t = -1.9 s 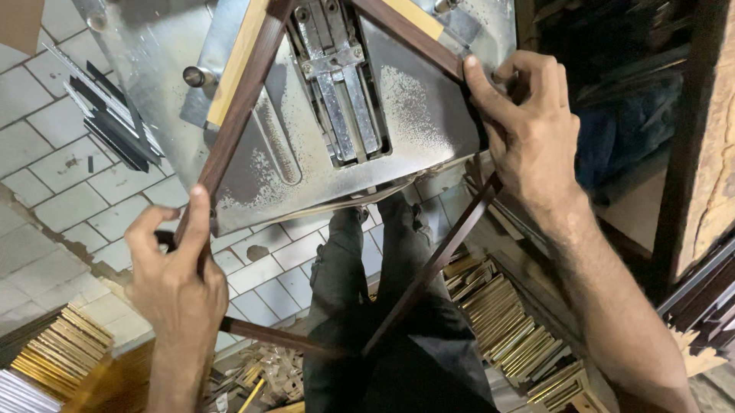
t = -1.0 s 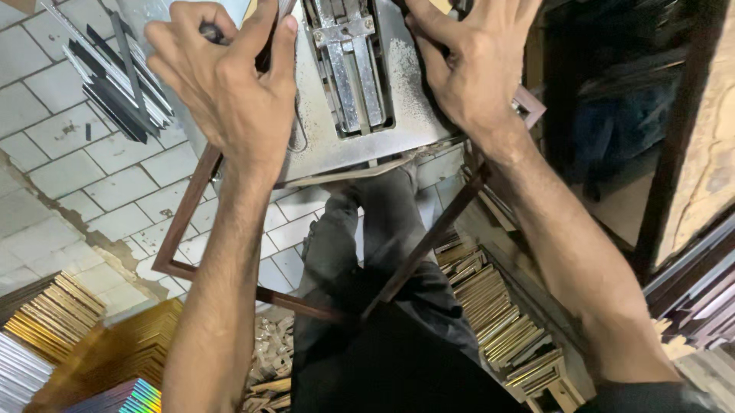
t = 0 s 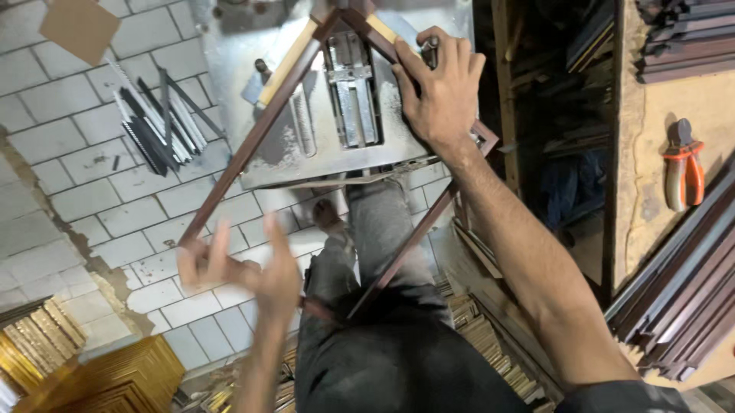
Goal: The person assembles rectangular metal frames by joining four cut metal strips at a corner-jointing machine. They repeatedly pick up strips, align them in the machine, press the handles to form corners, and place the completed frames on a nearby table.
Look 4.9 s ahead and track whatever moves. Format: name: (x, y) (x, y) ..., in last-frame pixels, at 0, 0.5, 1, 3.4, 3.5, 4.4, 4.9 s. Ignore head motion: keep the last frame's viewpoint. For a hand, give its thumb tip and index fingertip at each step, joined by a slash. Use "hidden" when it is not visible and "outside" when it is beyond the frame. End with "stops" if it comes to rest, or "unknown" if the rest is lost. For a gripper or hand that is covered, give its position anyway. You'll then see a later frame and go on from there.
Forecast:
brown rectangular frame: (255, 138) (244, 146) (198, 187) (241, 175) (240, 174) (261, 135) outside
left hand: (270, 210)/(219, 215) (323, 314)/(334, 311) (190, 326)/(214, 324) (305, 90)/(297, 71) (308, 84)/(300, 65) (217, 200)/(195, 203) (345, 148)/(334, 151)
right hand: (402, 72)/(401, 42) (398, 86)/(391, 36) (337, 151)/(350, 128) (409, 91)/(405, 80) (407, 92)/(405, 81) (390, 67)/(399, 26) (579, 309)/(592, 263)

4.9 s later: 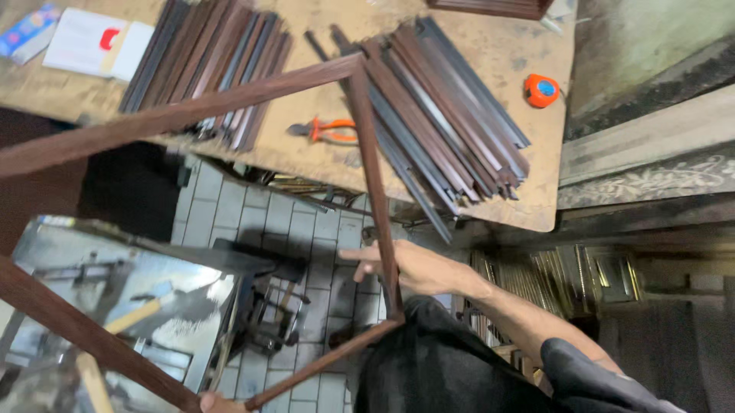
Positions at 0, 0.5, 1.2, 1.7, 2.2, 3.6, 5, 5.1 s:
brown rectangular frame: (184, 112) (498, 6) (489, 9) outside outside hidden hidden hidden
short brown moulding strip: hidden hidden hidden hidden hidden (133, 397) outside outside
long brown moulding strip: hidden hidden hidden hidden (470, 109) (243, 288) (299, 325) (289, 321)
left hand: (195, 368)/(200, 372) (408, 30)/(401, 30) (428, 15)/(421, 5) (327, 109)/(320, 104) (260, 141)/(249, 136) outside (275, 406)/(287, 391) outside/(198, 396)
right hand: (370, 268)/(346, 238) (584, 19)/(591, 1) (567, 2)/(574, 11) (525, 72)/(526, 75) (475, 113)/(475, 102) (279, 281)/(234, 292) (306, 342)/(278, 368) (289, 340)/(261, 354)

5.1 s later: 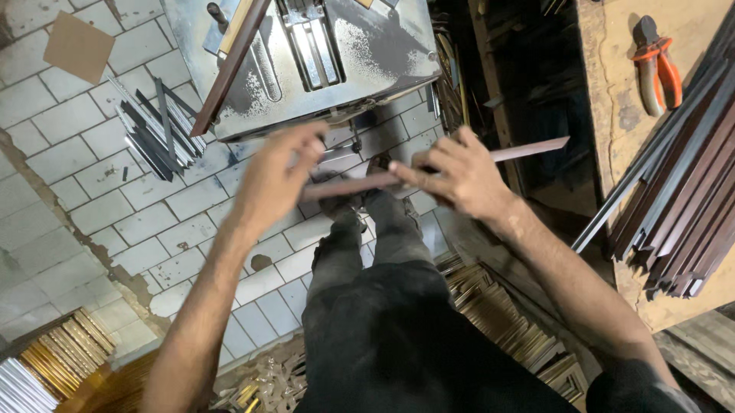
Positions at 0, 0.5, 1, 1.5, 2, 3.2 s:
short brown moulding strip: (233, 63) (245, 43) (245, 47) (243, 53) (243, 54) (315, 17)
long brown moulding strip: (436, 168) (423, 58) (407, 52) (412, 54) (411, 54) (473, 62)
left hand: (319, 148)/(323, 128) (249, 68)/(244, 43) (263, 56)/(247, 41) (267, 55)/(251, 38) (267, 44)/(251, 22) (263, 114)/(200, 91)
right hand: (411, 178)/(390, 162) (390, 50)/(379, 19) (388, 57)/(381, 23) (372, 39)/(364, 17) (369, 35)/(361, 12) (514, 150)/(525, 114)

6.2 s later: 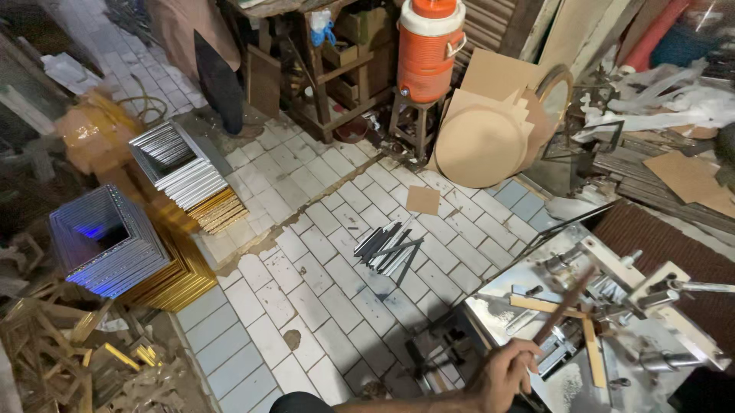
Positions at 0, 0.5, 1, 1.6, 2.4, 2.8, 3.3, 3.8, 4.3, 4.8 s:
short brown moulding strip: hidden hidden hidden (421, 411) (497, 331) (501, 324) (511, 325) (511, 325) (502, 317) (480, 326)
long brown moulding strip: (549, 327) (471, 361) outside outside outside outside outside outside outside outside
left hand: (528, 355)/(541, 356) (473, 375)/(461, 362) outside/(481, 409) outside (481, 337)/(504, 328) (493, 335)/(509, 319) outside (454, 292)/(477, 315) (480, 355)/(488, 340) (509, 340)/(526, 332)

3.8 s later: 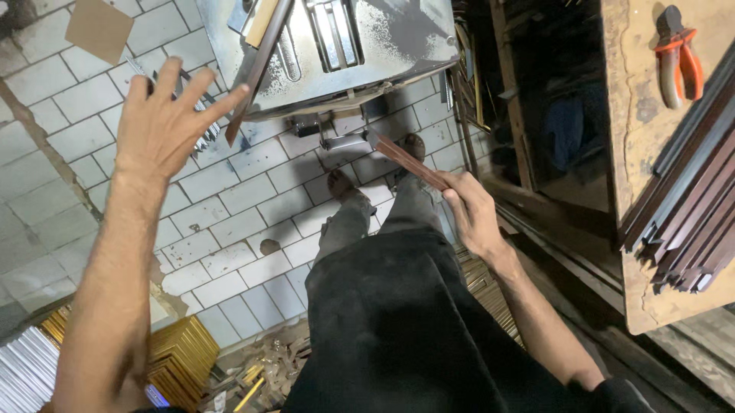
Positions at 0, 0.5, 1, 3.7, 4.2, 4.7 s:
short brown moulding strip: (260, 60) (235, 84) (262, 87) (257, 63) (254, 67) (268, 47)
long brown moulding strip: (427, 174) (435, 159) (439, 67) hidden (431, 35) (426, 31)
left hand: (200, 109)/(242, 92) (285, 146)/(268, 122) (290, 57)/(284, 27) (290, 21)/(266, 6) (291, 13)/(267, 6) (295, 11)/(274, 1)
right hand: (441, 193)/(435, 175) (451, 187)/(456, 166) (429, 81)/(417, 47) unknown

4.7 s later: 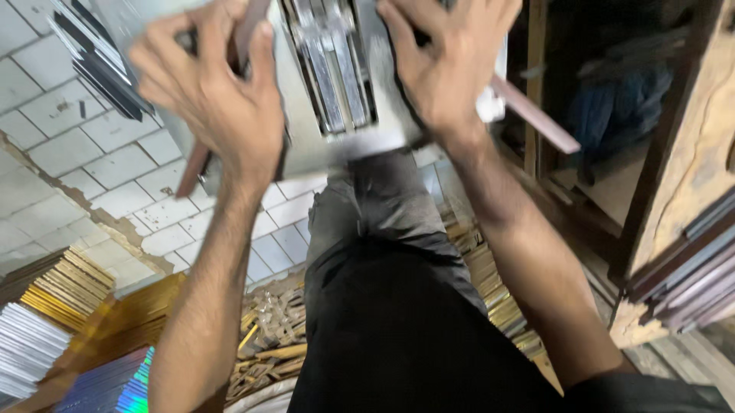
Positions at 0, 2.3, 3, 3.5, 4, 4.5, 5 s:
short brown moulding strip: hidden hidden (437, 18) (435, 25) (432, 32) (435, 26) (429, 23)
short brown moulding strip: (235, 75) (267, 317) (269, 290) (247, 292) stops
long brown moulding strip: (465, 63) (210, 117) (209, 96) (208, 114) (212, 116) (209, 119) (221, 121)
left hand: (274, 23)/(239, 2) (176, 233)/(161, 205) (188, 201)/(178, 166) (240, 85)/(227, 52) (266, 31)/(241, 4) (269, 26)/outside (277, 33)/(249, 12)

